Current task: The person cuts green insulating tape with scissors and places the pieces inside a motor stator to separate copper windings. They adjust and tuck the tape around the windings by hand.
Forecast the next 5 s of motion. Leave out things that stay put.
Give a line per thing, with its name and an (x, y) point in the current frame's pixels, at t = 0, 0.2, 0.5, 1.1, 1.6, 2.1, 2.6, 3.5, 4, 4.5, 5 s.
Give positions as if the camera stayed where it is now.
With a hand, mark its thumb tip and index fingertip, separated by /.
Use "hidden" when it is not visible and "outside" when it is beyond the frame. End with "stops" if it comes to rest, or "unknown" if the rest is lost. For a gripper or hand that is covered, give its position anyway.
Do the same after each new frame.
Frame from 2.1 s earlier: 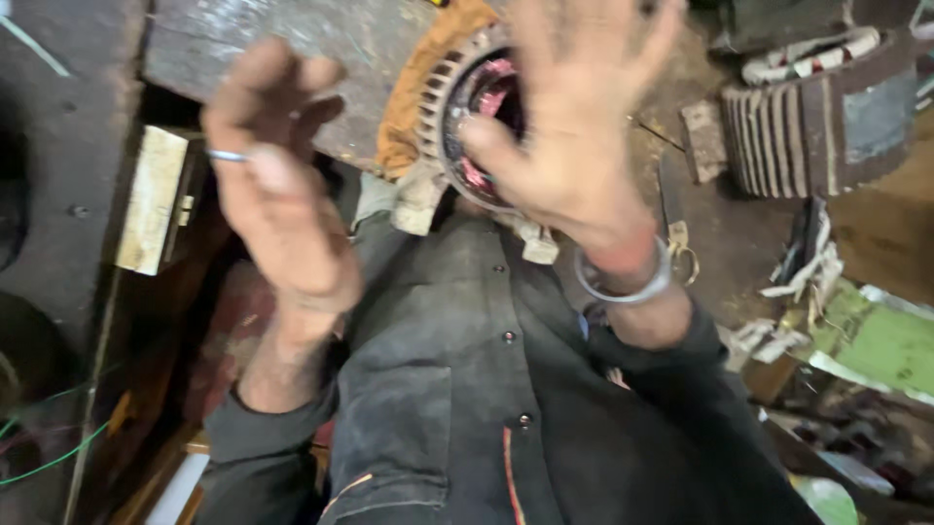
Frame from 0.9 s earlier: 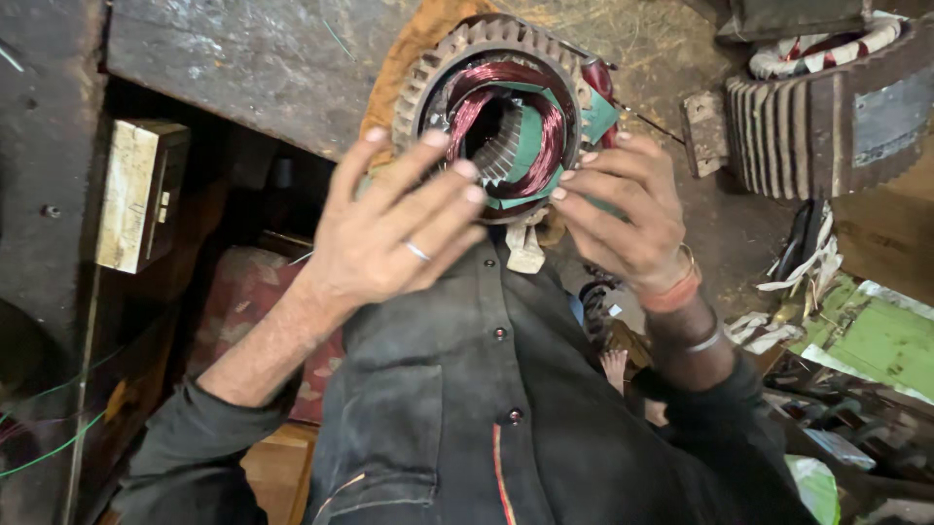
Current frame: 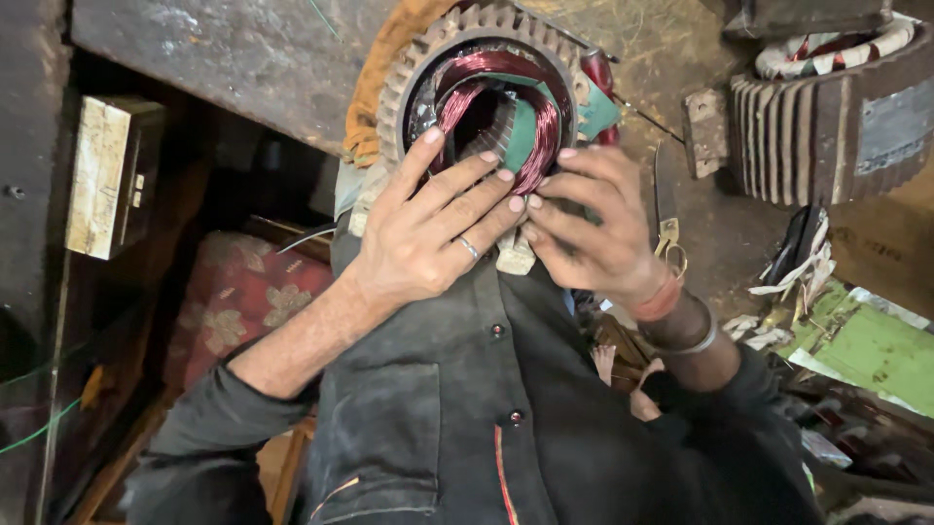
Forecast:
left hand: (492, 227)/(514, 195) (488, 226)/(513, 199) (425, 189)/(433, 155) (386, 178)/(426, 146) (360, 214)/(390, 166) (381, 191)/(422, 197) (461, 243)/(464, 226) (386, 190)/(410, 175) (376, 189)/(385, 174) (437, 234)/(454, 213) (445, 155)/(443, 114)
right hand: (530, 225)/(535, 208) (524, 217)/(531, 200) (552, 223)/(578, 206) (463, 215)/(452, 193) (453, 240)/(441, 230) (494, 238)/(505, 222) (515, 245)/(516, 234) (508, 258)/(499, 231) (501, 259)/(486, 218) (514, 255)/(482, 218) (550, 157)/(562, 122)

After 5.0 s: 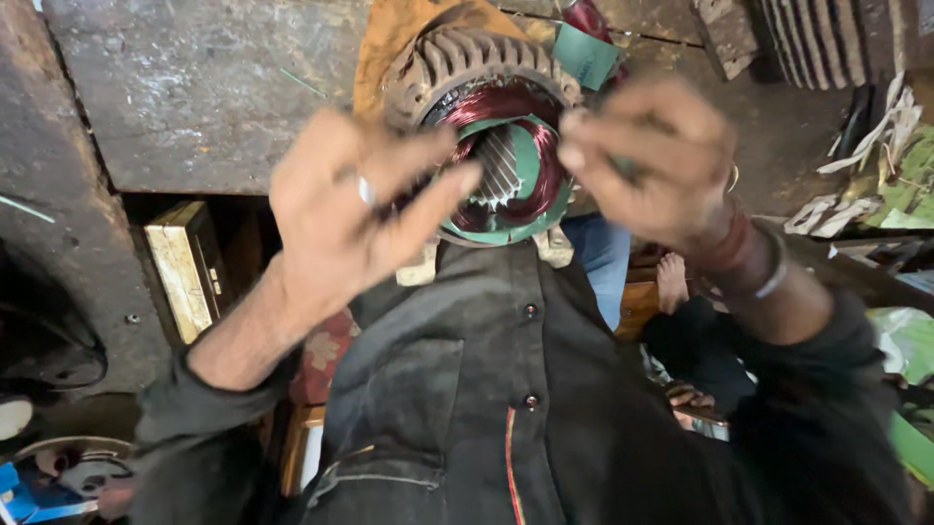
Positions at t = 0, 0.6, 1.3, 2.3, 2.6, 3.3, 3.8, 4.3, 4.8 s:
left hand: (469, 197)/(457, 166) (482, 123)/(476, 111) (454, 133)/(457, 111) (529, 133)/(527, 110) (518, 124)/(522, 109) (542, 115)/(557, 88) (512, 162)/(499, 137) (514, 162)/(502, 138) (538, 147)/(533, 127)
right hand: (567, 148)/(570, 117) (515, 112)/(519, 102) (537, 109)/(527, 103) (555, 157)/(550, 105) (560, 135)/(555, 121) (551, 152)/(554, 133) (555, 168)/(561, 154) (557, 176)/(583, 156) (575, 176)/(586, 145)

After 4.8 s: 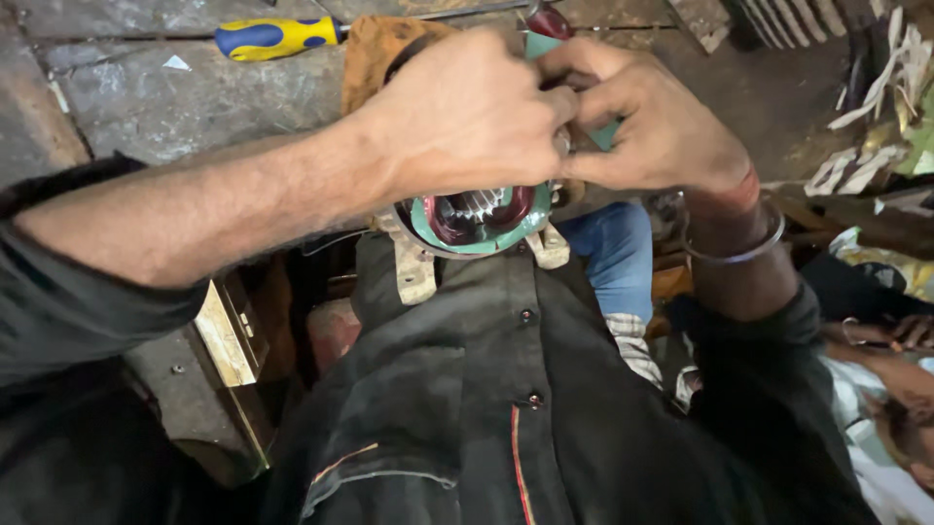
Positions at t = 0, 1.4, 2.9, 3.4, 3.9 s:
finned motor stator with copper windings: (473, 163) (452, 155) (473, 155) (467, 156) (461, 156)
left hand: (520, 151)/(511, 134) (439, 158)/(421, 132) (459, 182)/(420, 59) unknown
right hand: (564, 173)/(568, 141) (445, 132)/(443, 119) (509, 179)/(509, 65) (597, 172)/(579, 145) (558, 150)/(559, 132)

